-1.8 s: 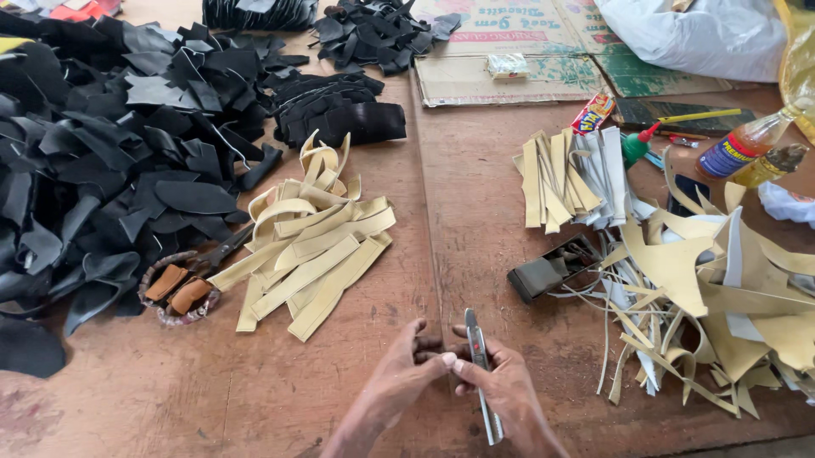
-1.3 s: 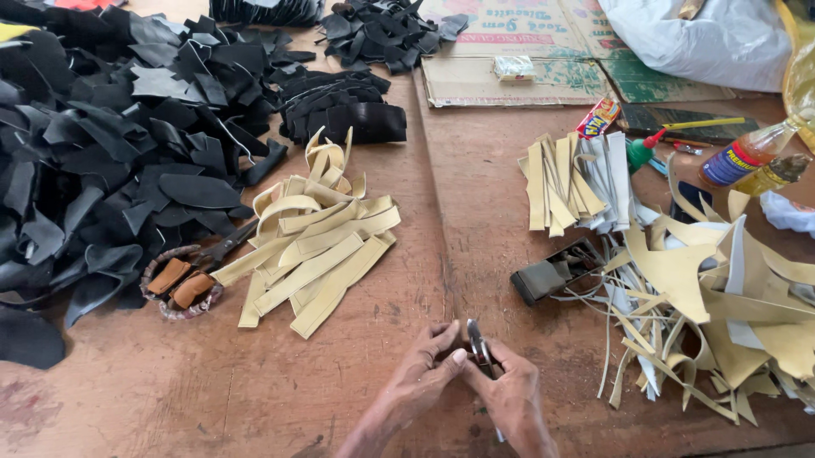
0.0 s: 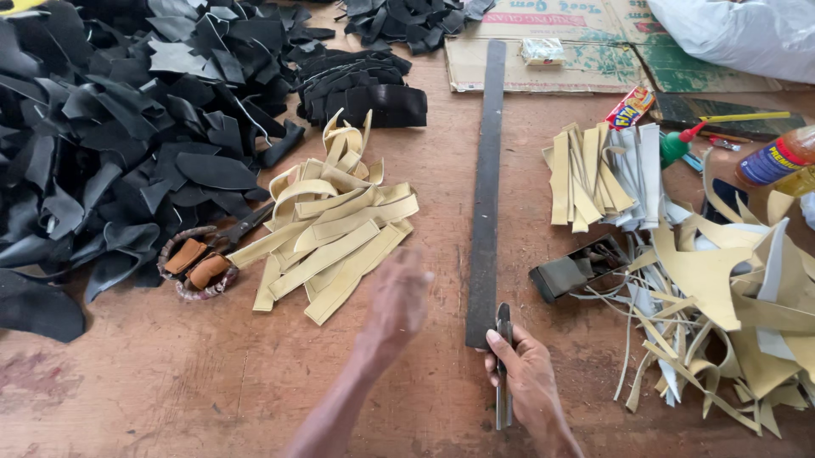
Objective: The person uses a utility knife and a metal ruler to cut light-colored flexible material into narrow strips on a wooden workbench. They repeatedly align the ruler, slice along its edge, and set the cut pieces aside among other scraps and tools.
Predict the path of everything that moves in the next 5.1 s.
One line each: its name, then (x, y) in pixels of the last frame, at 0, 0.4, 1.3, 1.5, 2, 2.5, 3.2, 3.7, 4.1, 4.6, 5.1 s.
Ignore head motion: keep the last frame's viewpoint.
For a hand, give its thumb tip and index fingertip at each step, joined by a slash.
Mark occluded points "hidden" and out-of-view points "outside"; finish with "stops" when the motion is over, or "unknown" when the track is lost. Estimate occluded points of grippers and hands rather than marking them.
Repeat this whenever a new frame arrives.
utility knife: (503, 364) (506, 363) (517, 364) (529, 359) (555, 352) (534, 364) (502, 331) (496, 338) stops
long dark metal ruler: (486, 193) (488, 192) (494, 191) (502, 190) (520, 188) (506, 195) (495, 190) stops
beige strip with notched edge: (359, 272) (383, 255) (433, 270) (452, 254) (477, 223) (488, 214) (504, 203) stops
left hand: (422, 275)/(429, 258) (367, 279)/(367, 266) (427, 282)/(423, 247) (450, 267)/(446, 235) (470, 280)/(469, 229) (481, 248)/(486, 202) (494, 224)/(483, 183) (489, 221)/(486, 178) (491, 221)/(487, 178) (492, 225)/(486, 178) (488, 244)/(486, 176)
right hand: (492, 334)/(485, 338) (494, 334)/(491, 335) (506, 334)/(500, 329) (523, 330)/(514, 321) (553, 323)/(541, 309) (521, 338)/(511, 336) (476, 354)/(511, 309) (481, 346)/(511, 309) (482, 345)/(510, 310) (483, 343)/(512, 304) (482, 345)/(506, 315)

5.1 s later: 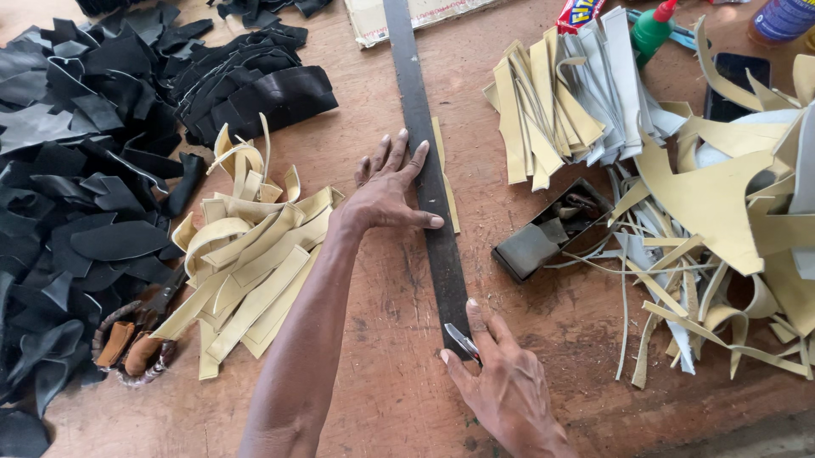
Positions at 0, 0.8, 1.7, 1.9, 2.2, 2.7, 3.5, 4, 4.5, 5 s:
utility knife: (465, 343) (563, 268) (555, 274) (558, 267) (555, 285) (583, 258) (593, 234) (570, 249) (564, 230) (472, 145)
small dark box with sharpening stone: (550, 230) (548, 234) (539, 242) (532, 252) (524, 286) (564, 230) (566, 224) (561, 227) (561, 227) (531, 237)
right hand: (447, 357)/(475, 310) (557, 280)/(537, 256) (552, 282)/(532, 261) (564, 279)/(536, 259) (550, 315)/(523, 286) (572, 275)/(566, 225) (597, 243)/(582, 220) (590, 259)/(557, 245) (582, 242)/(569, 226) (456, 127)/(453, 134)

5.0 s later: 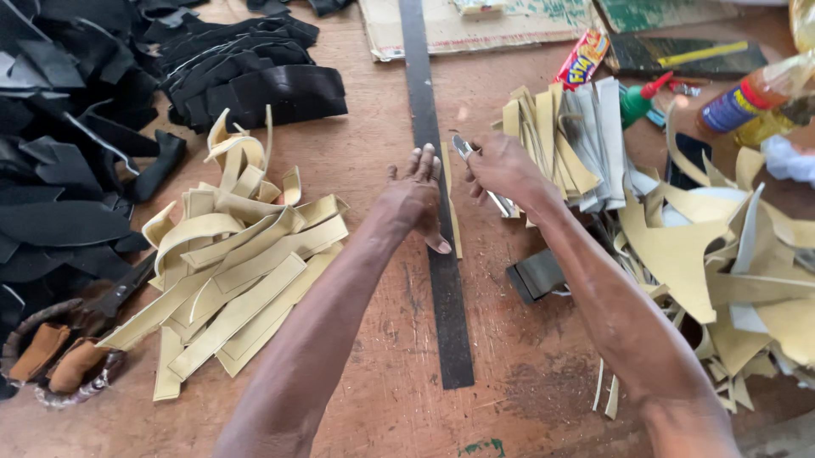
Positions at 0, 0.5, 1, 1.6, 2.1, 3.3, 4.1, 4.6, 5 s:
utility knife: (484, 176) (469, 162) (477, 162) (484, 211) (481, 285) (475, 159) (489, 235) (487, 313) (486, 214)
right hand: (473, 156)/(466, 162) (450, 148)/(453, 162) (449, 148)/(457, 160) (451, 199)/(460, 205) (464, 279)/(471, 257) (448, 145)/(455, 159) (460, 217)/(462, 220) (470, 289)/(474, 292) (467, 190)/(464, 198)

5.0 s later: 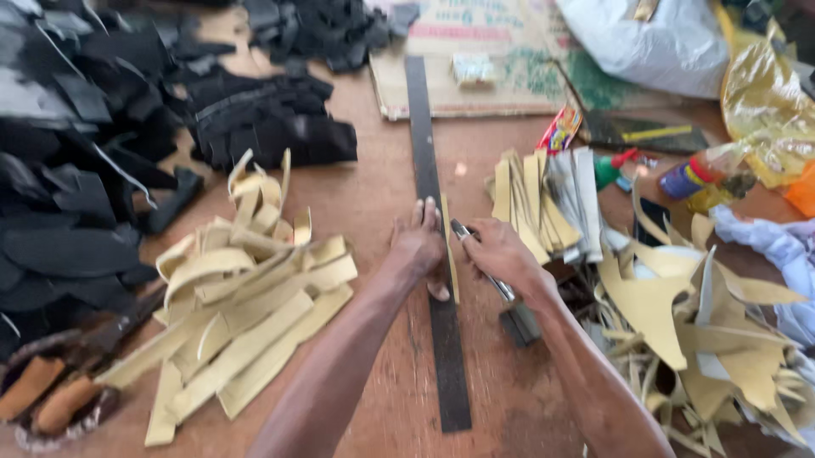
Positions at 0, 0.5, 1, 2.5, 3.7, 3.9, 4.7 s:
utility knife: (484, 261) (469, 213) (490, 297) (459, 192) (471, 213) (466, 192) (471, 227)
right hand: (468, 238)/(464, 245) (451, 196)/(455, 209) (473, 277)/(468, 286) (443, 185)/(448, 172) (465, 213)/(479, 233) (451, 195)/(461, 188) (450, 205)/(459, 210)

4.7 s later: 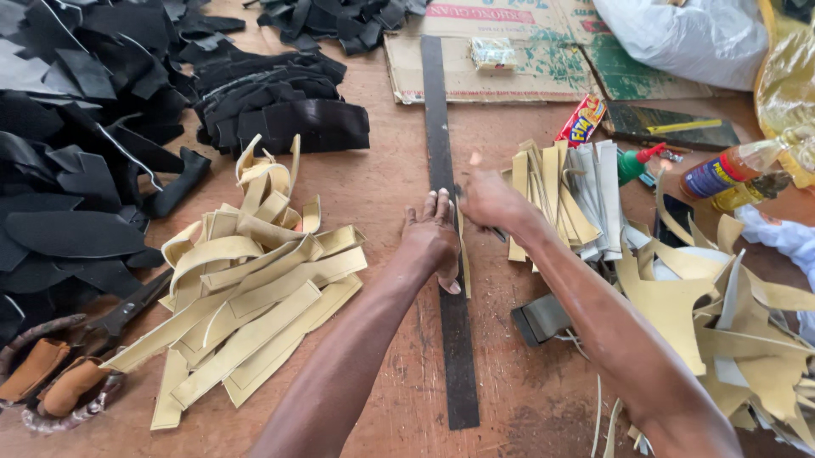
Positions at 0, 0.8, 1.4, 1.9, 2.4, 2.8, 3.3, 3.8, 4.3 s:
utility knife: (484, 219) (483, 208) (494, 188) (504, 259) (492, 305) (486, 320) (496, 314) (491, 326) (502, 308)
left hand: (454, 293)/(449, 198) (455, 294)/(449, 199) (456, 296)/(448, 201) (451, 287)/(451, 223) (453, 306)/(451, 255) (451, 302)/(451, 252) (457, 306)/(450, 232) (456, 304)/(451, 235) (457, 306)/(452, 224)
right hand: (464, 196)/(472, 202) (466, 191)/(465, 198) (483, 192)/(487, 186) (498, 241)/(493, 253) (482, 289)/(478, 303) (481, 317)/(482, 318) (477, 293)/(490, 275) (487, 317)/(486, 328) (492, 295)/(485, 299)

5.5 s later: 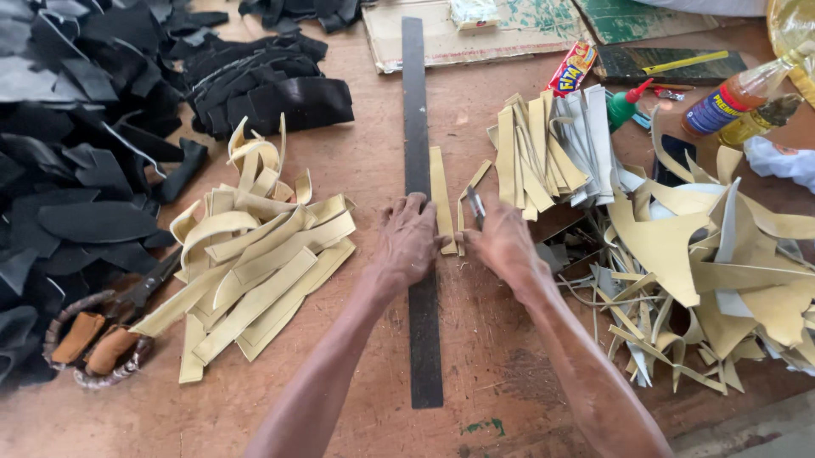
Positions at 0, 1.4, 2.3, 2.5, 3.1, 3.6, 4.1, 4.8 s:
utility knife: (480, 214) (531, 315) (534, 315) (537, 316) (493, 362) (499, 351) (502, 369) (503, 366)
long dark metal ruler: (419, 210) (424, 221) (424, 221) (424, 221) (424, 221) (431, 221) (438, 212) (440, 212)
beige strip with notched edge: (441, 200) (440, 174) (513, 158) (513, 154) (507, 167) stops
pale beige strip: (256, 305) (256, 305) (256, 305) (256, 305) (256, 305) (256, 305) (256, 305) (312, 297)
beige strip: (295, 300) (295, 300) (295, 300) (295, 300) (295, 300) (295, 300) (295, 300) (338, 290)
left hand: (442, 242)/(429, 211) (479, 185)/(474, 186) (532, 200)/(528, 185) (533, 204)/(526, 186) (409, 363)/(380, 322) (440, 340)/(440, 326) (399, 325)/(398, 304) (344, 349)/(326, 297)
right hand: (469, 236)/(477, 222) (522, 333)/(528, 309) (525, 332)/(531, 311) (527, 332)/(533, 308) (468, 367)/(464, 326) (469, 347)/(466, 317) (475, 367)/(472, 339) (478, 367)/(477, 340)

